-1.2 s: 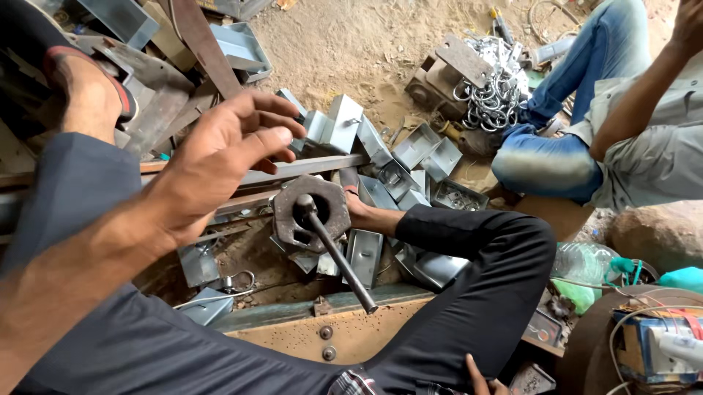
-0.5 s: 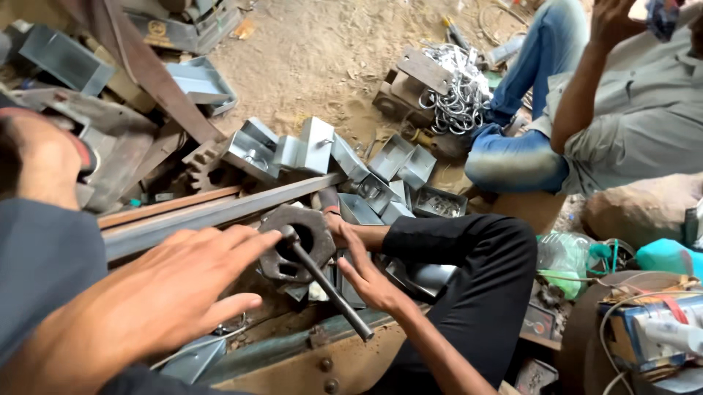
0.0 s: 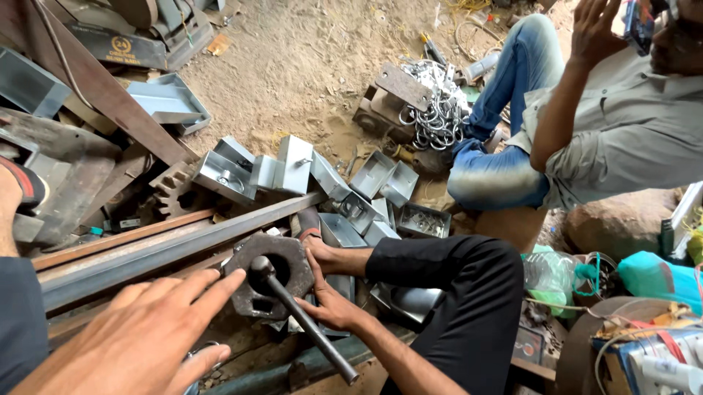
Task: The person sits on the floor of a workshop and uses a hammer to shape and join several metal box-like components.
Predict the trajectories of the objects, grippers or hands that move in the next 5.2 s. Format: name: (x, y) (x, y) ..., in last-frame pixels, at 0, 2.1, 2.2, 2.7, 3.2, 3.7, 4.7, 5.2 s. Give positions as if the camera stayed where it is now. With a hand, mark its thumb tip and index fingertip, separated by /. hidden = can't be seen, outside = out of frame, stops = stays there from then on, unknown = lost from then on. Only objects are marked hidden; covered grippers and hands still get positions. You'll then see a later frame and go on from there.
metal hammer with dark handle: (297, 311) (297, 311) (297, 311) (297, 311) (297, 311) (301, 295) (350, 264) (333, 266)
galvanized metal box with scorched corner: hidden outside outside outside (231, 328) (215, 288) (262, 297) (258, 262)
left hand: (222, 353)/(226, 275) outside outside outside (232, 368)/(209, 297) (230, 304)/(180, 284) (266, 307)/(244, 266) (265, 289)/(236, 238)

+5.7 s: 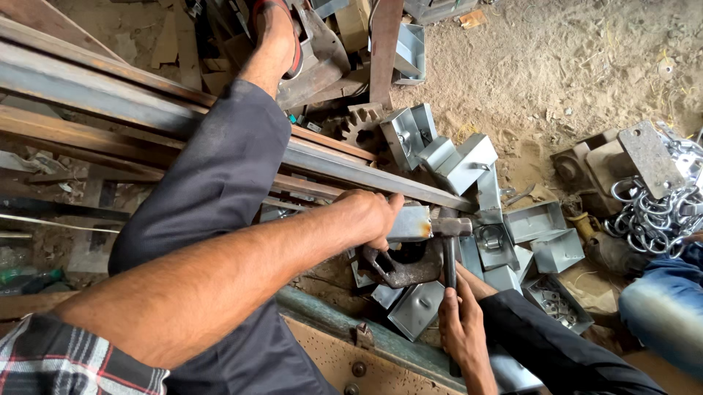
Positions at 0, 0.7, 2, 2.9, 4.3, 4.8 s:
metal hammer with dark handle: (450, 272) (451, 276) (482, 304) (476, 325) (475, 312) (463, 298)
galvanized metal box with scorched corner: (398, 225) (397, 225) (390, 215) (387, 210) (394, 211) (388, 210)
left hand: (385, 254)/(393, 192) (383, 253)/(390, 192) (369, 235)/(386, 176) (376, 239)/(383, 175) (388, 238)/(392, 176) (380, 232)/(384, 180)
right hand: (446, 289)/(446, 269) (444, 290)/(447, 268) (437, 285)/(454, 267) (434, 292)/(452, 268) (433, 292)/(454, 275) (424, 292)/(444, 275)

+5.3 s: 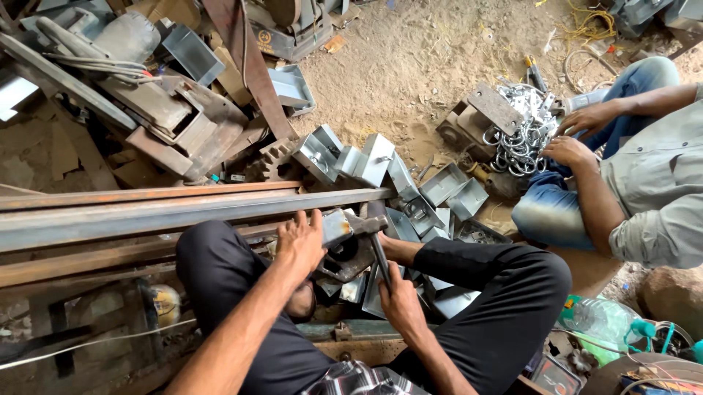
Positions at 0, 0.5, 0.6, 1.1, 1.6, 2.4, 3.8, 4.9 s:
metal hammer with dark handle: (380, 259) (375, 260) (376, 260) (376, 267) (381, 262) (405, 262) (406, 271) (379, 245)
galvanized metal box with scorched corner: (326, 230) (322, 235) (326, 234) (327, 232) (330, 234) (340, 243) (341, 252) (340, 243)
left hand: (322, 254)/(311, 207) (320, 258)/(309, 214) (322, 259)/(311, 215) (324, 256)/(315, 215) (321, 260)/(319, 217) (348, 259)/(330, 230) (354, 265)/(332, 246) (344, 251)/(328, 239)
right hand: (379, 278)/(384, 264) (371, 278)/(381, 276) (372, 278)/(383, 278) (369, 284)/(381, 279) (378, 279)/(371, 274) (409, 270)/(394, 282) (411, 268)/(396, 278) (371, 247)/(380, 253)

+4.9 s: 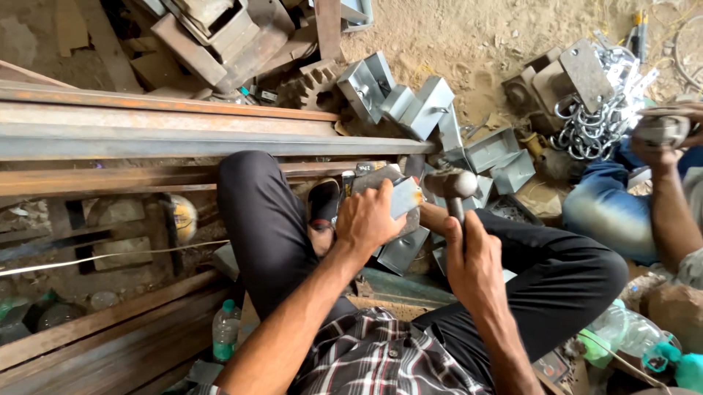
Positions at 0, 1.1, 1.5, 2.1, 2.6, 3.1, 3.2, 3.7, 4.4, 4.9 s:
metal hammer with dark handle: (457, 219) (450, 265) (482, 274) (491, 248) (439, 213) (490, 208) (459, 198) (483, 284) (480, 291) (482, 290)
galvanized metal box with scorched corner: (398, 200) (392, 193) (399, 192) (398, 204) (399, 203) (399, 202) (400, 200) (399, 202) (397, 203) (384, 191)
left hand: (401, 209)/(384, 192) (403, 208)/(384, 179) (402, 218)/(389, 183) (410, 220)/(388, 197) (407, 218)/(387, 193) (404, 216)/(382, 194) (406, 216)/(383, 195) (406, 218)/(386, 192) (405, 218)/(386, 190) (391, 211)/(373, 189)
right hand: (449, 220)/(454, 227) (446, 264)/(444, 279) (477, 272)/(468, 283) (485, 249)/(476, 256) (434, 220)/(440, 228) (481, 209)/(483, 204) (456, 209)/(462, 209) (477, 280)/(464, 288) (472, 289)/(462, 294) (475, 289)/(462, 292)

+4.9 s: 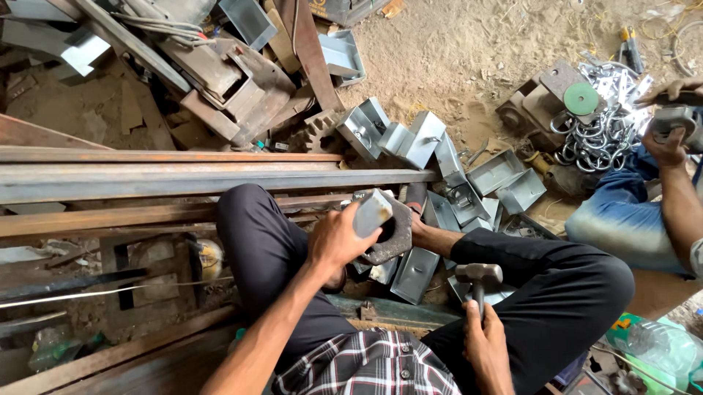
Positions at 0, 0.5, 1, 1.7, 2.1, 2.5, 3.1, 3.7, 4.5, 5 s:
metal hammer with dark handle: (479, 304) (447, 257) (391, 224) (485, 285) (432, 238) (434, 221) (478, 222) (479, 215) (456, 299) (526, 314)
galvanized metal box with scorched corner: (370, 215) (305, 267) (263, 273) (302, 257) (278, 265) (210, 292) (201, 294) (193, 303) (299, 262) (361, 237)
left hand: (378, 232)/(361, 214) (327, 291)/(320, 280) (289, 304)/(278, 287) (324, 295)/(316, 268) (304, 297)/(289, 277) (244, 307)/(222, 303) (234, 308)/(207, 309) (227, 316)/(198, 315) unknown
right hand: (471, 303)/(460, 309) (442, 257)/(441, 264) (382, 224)/(397, 228) (480, 285)/(472, 294) (426, 245)/(433, 251) (434, 202)/(424, 218) (468, 197)/(463, 215) (483, 187)/(473, 201) (457, 269)/(447, 279) (511, 311)/(510, 316)

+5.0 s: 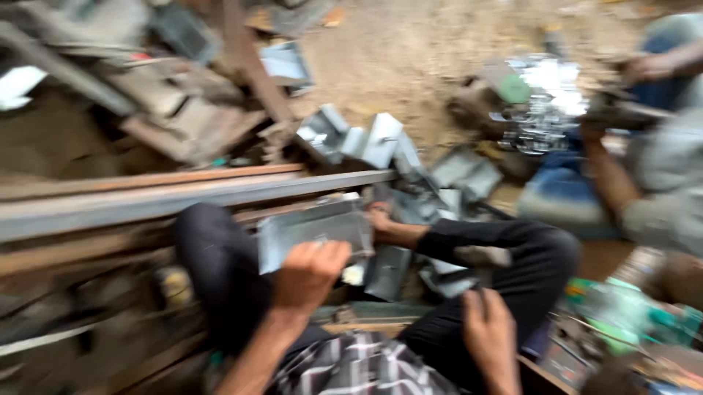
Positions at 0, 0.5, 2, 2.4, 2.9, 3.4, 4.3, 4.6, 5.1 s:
metal hammer with dark handle: (482, 291) (493, 290) (484, 285) (486, 285) (491, 280) (496, 283) (487, 285) stops
galvanized metal box with scorched corner: (314, 235) (333, 253) (332, 228) (335, 219) (297, 215) (312, 210) (293, 214) (277, 223) (288, 243)
left hand: (335, 252)/(337, 249) (351, 280)/(345, 283) (326, 216)/(303, 207) (357, 234)/(312, 191) (254, 221)/(317, 193) (273, 205)/(317, 193) (271, 223)/(290, 204) (230, 230)/(293, 198) (246, 251)/(292, 233)

